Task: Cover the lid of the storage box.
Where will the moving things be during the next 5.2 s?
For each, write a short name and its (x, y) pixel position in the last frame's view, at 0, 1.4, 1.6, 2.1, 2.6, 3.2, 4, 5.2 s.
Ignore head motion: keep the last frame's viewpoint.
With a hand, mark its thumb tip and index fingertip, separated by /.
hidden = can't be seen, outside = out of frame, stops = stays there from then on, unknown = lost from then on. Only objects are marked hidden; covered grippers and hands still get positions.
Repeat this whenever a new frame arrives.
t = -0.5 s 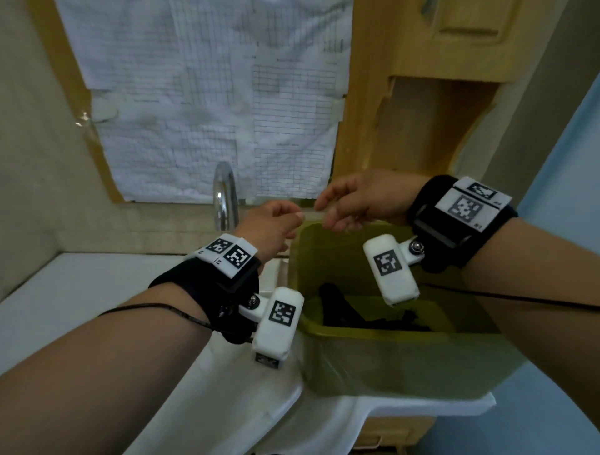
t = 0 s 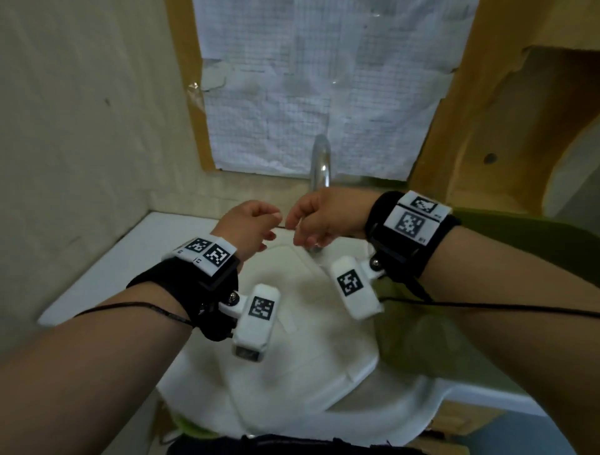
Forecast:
white plastic storage box lid: (289, 326) (250, 295) (241, 276) (261, 233) (374, 205) (501, 237) (482, 259) (482, 265)
left hand: (280, 214)/(283, 212) (180, 251)/(180, 254) (165, 242)/(164, 244) (189, 202)/(188, 205) (299, 174)/(301, 176) (428, 190)/(433, 194) (401, 241)/(380, 216) (405, 249)/(374, 250)
right hand: (294, 237)/(284, 231) (229, 288)/(243, 279) (212, 272)/(224, 261) (234, 238)/(243, 223) (387, 210)/(379, 184) (547, 242)/(525, 216) (517, 228)/(507, 223) outside

